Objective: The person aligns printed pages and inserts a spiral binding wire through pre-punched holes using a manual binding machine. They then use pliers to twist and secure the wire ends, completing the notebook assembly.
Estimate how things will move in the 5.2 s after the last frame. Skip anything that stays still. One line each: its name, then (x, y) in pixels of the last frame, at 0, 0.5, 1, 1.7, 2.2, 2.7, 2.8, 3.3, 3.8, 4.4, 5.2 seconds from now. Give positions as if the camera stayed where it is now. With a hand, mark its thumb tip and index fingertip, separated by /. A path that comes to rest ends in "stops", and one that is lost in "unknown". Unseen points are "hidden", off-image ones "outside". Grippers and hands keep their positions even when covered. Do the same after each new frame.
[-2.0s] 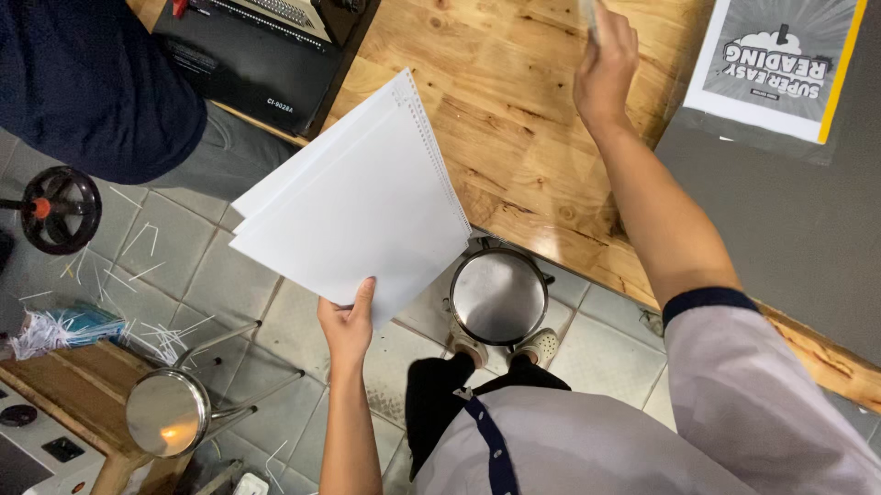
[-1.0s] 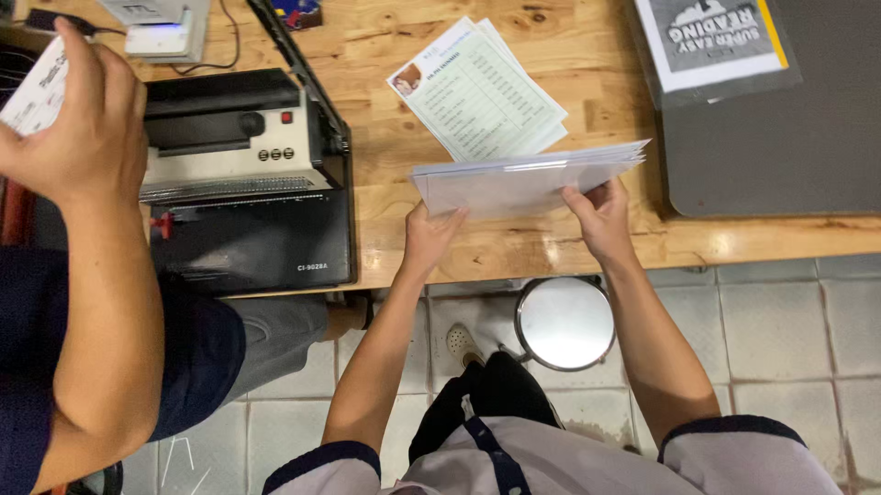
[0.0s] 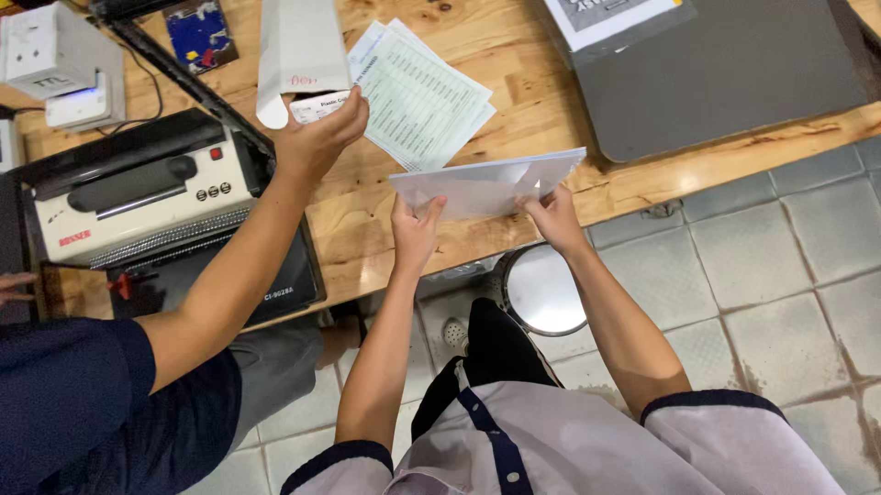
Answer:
laminated price-list booklet pages: (487, 186) (492, 235) (479, 260) (504, 244) (485, 249) (485, 249) (485, 249) (485, 249) (485, 249) (485, 249) (471, 260)
long white cardboard box of coils: (303, 52) (303, 52) (303, 52) (296, 91) (317, 105) (313, 111) (311, 113) (288, 145) (300, 208) (300, 208) hidden
black spiral binding coil: hidden hidden hidden hidden hidden hidden hidden (270, 158) (337, 287) (654, 265) (587, 275)
left hand: (446, 201)/(430, 182) (427, 261)/(448, 257) (434, 293)/(442, 293) (421, 283)/(445, 285) (363, 206)/(361, 204) (342, 185)/(328, 192) (341, 183)/(328, 190) (274, 181)/(273, 182) (340, 294)/(322, 284) (565, 309)/(569, 311) (558, 284)/(562, 284)
right hand: (521, 203)/(520, 194) (521, 266)/(503, 245) (439, 261)/(440, 237) (355, 154)/(343, 134) (380, 145)/(380, 135) (367, 155)/(367, 144) (366, 155)/(366, 144) (334, 177)/(327, 156) (354, 255)/(326, 257) (668, 268)/(664, 265) (590, 278)/(591, 272)

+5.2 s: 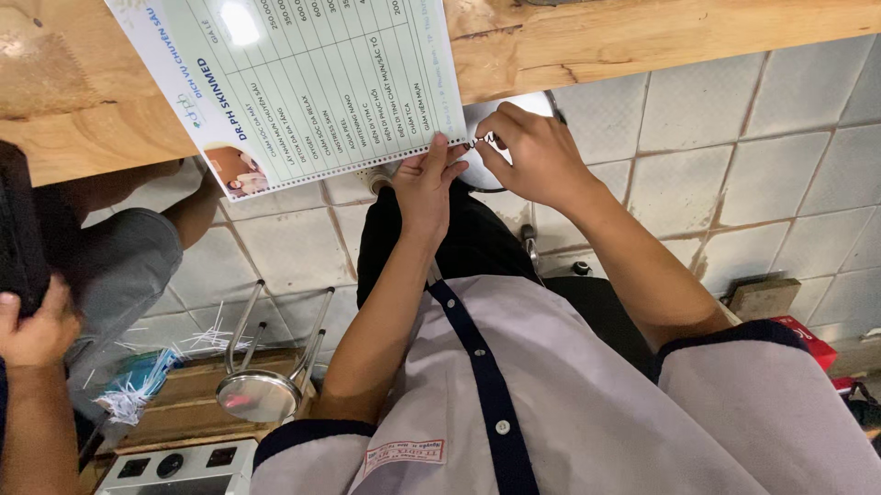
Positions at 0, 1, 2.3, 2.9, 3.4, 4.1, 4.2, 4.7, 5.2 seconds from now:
black spiral binding coil: (479, 140) (465, 142) (527, 157) (528, 156) (464, 160) (456, 158) stops
left hand: (438, 137)/(447, 133) (438, 140)/(447, 139) (449, 149)/(456, 156) (447, 155)/(454, 160) (440, 150)/(450, 150) (425, 144)/(438, 148) (428, 147)/(441, 149) (416, 146)/(431, 151) (397, 142)/(415, 149)
right hand: (481, 147)/(486, 136) (471, 143)/(489, 140) (470, 158)/(471, 151) (467, 162)/(473, 155) (466, 163)/(469, 155) (460, 162)/(461, 154) (460, 165)/(465, 156) (459, 161)/(462, 155) (458, 168)/(462, 150)

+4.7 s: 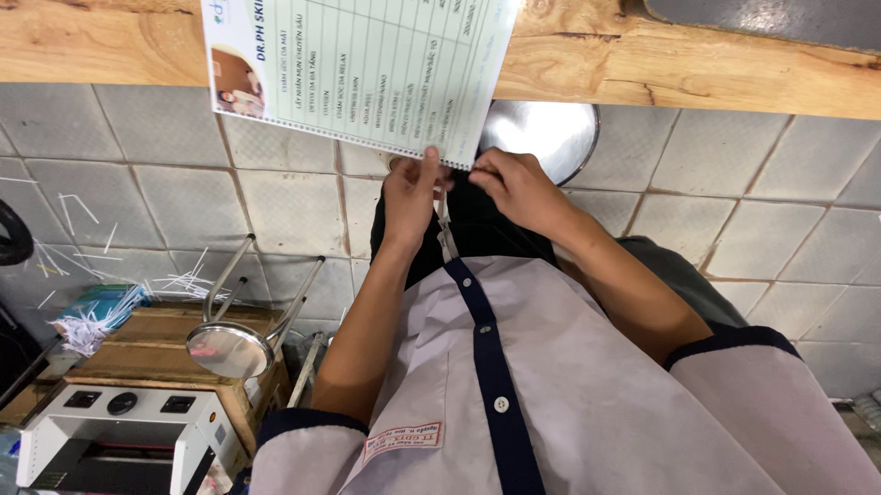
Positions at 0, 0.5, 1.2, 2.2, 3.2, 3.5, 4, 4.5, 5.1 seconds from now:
laminated price-list booklet pages: (355, 52) (356, 54) (361, 50) (369, 39) (378, 28) (381, 15) (387, 17) (394, 15) (394, 16)
black spiral binding coil: (468, 169) (465, 171) (470, 171) (474, 159) (485, 150) (485, 147) (478, 141) (472, 144) (467, 145)
left hand: (433, 151)/(446, 159) (416, 143)/(431, 154) (407, 141)/(424, 153) (401, 127)/(424, 142) (402, 123)/(423, 136) (397, 126)/(413, 122) (401, 122)/(421, 123) (392, 117)/(408, 120) (386, 118)/(397, 124)
right hand: (472, 176)/(475, 170) (469, 182)/(476, 166) (472, 178)/(480, 172) (482, 167)/(488, 165) (497, 161)/(504, 153) (498, 157)/(502, 158) (499, 147)/(510, 153) (500, 157)/(508, 151) (502, 164)/(510, 151)

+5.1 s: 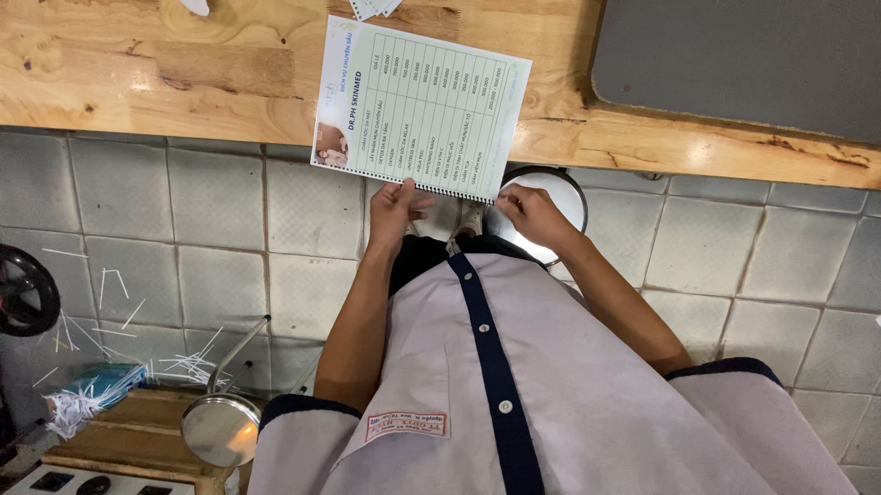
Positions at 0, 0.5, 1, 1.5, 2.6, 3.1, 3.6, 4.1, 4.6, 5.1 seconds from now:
black spiral binding coil: (468, 197) (464, 205) (467, 197) (460, 191) (460, 188) (458, 183) (449, 185) (445, 188) stops
left hand: (407, 176)/(414, 184) (398, 173)/(412, 187) (393, 171)/(396, 174) (381, 170)/(395, 179) (385, 171)/(403, 180) (382, 172)/(394, 176) (366, 172)/(380, 179) (359, 175)/(367, 179) stops
right hand: (495, 211)/(501, 202) (493, 214)/(500, 206) (496, 210)/(499, 197) (497, 207)/(504, 201) (502, 194)/(507, 196) (501, 196)/(507, 192) (500, 194)/(507, 193) (500, 192)/(505, 195) (498, 203)/(502, 195) (502, 208)/(504, 197)

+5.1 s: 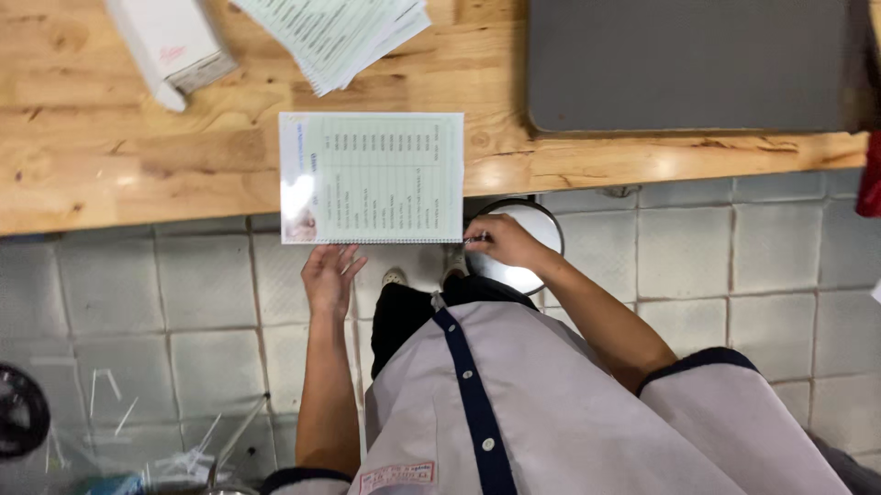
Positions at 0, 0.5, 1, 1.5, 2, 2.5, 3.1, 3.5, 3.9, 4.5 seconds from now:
laminated price-list booklet pages: (372, 177) (385, 172) (391, 173) (394, 177) (407, 180) (411, 183) (406, 184) (405, 187) (407, 184) (413, 182)
black spiral binding coil: (407, 241) (423, 233) (424, 236) (436, 241) (442, 242) (444, 248) (440, 246) (438, 249) (440, 245) (450, 242)
left hand: (333, 245)/(339, 240) (342, 227)/(348, 232) (346, 228)/(356, 230) (350, 238)/(365, 240) (365, 242)/(376, 243) (361, 240)/(373, 237) (360, 245)/(364, 238) (361, 245)/(362, 238) (363, 246)/(360, 240) (374, 255)/(368, 237)
right hand: (467, 247)/(466, 237) (474, 240)/(478, 238) (486, 236)/(490, 248) (474, 242)/(468, 245) (467, 233)/(467, 244) (454, 238)/(454, 237) (451, 236)/(445, 242) stops

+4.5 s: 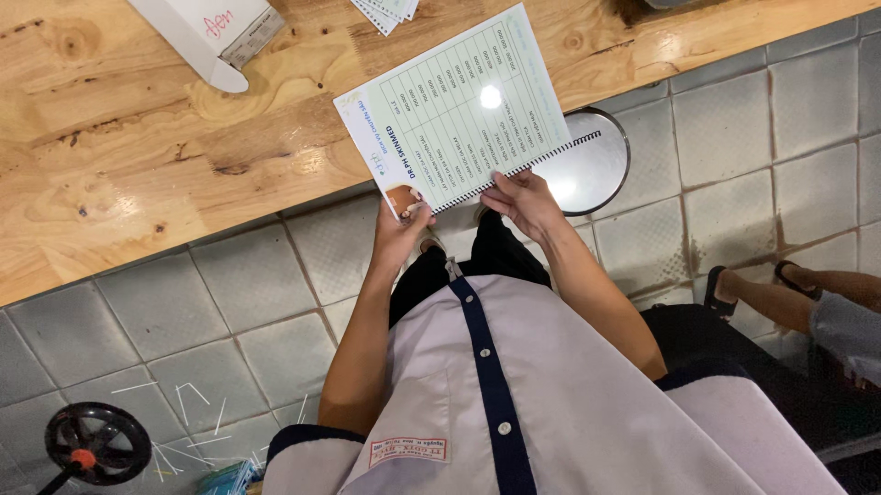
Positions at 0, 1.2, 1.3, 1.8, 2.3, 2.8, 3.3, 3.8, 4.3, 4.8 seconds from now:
laminated price-list booklet pages: (454, 113) (444, 115) (444, 116) (447, 121) (442, 116) (441, 119) (446, 122) (444, 122) (400, 167) (190, 253)
black spiral binding coil: (507, 175) (488, 178) (488, 180) (490, 183) (485, 181) (484, 181) (486, 186) (482, 186) (424, 230) (184, 328)
left hand: (427, 206)/(414, 187) (399, 209)/(407, 206) (400, 207)/(408, 203) (408, 210)/(414, 206) (398, 213)/(404, 213) (394, 217)/(403, 208) (396, 214)/(401, 210) (400, 215)/(408, 215) (337, 248)/(347, 245) (61, 320)/(65, 317)
right hand: (500, 170)/(494, 173) (492, 171)/(487, 178) (494, 171)/(487, 173) (489, 175)/(482, 175) (489, 174)/(485, 182) (490, 176)/(482, 172) (487, 177)/(485, 185) (488, 176)/(482, 181) (483, 194)/(470, 192) (270, 286)/(272, 285)

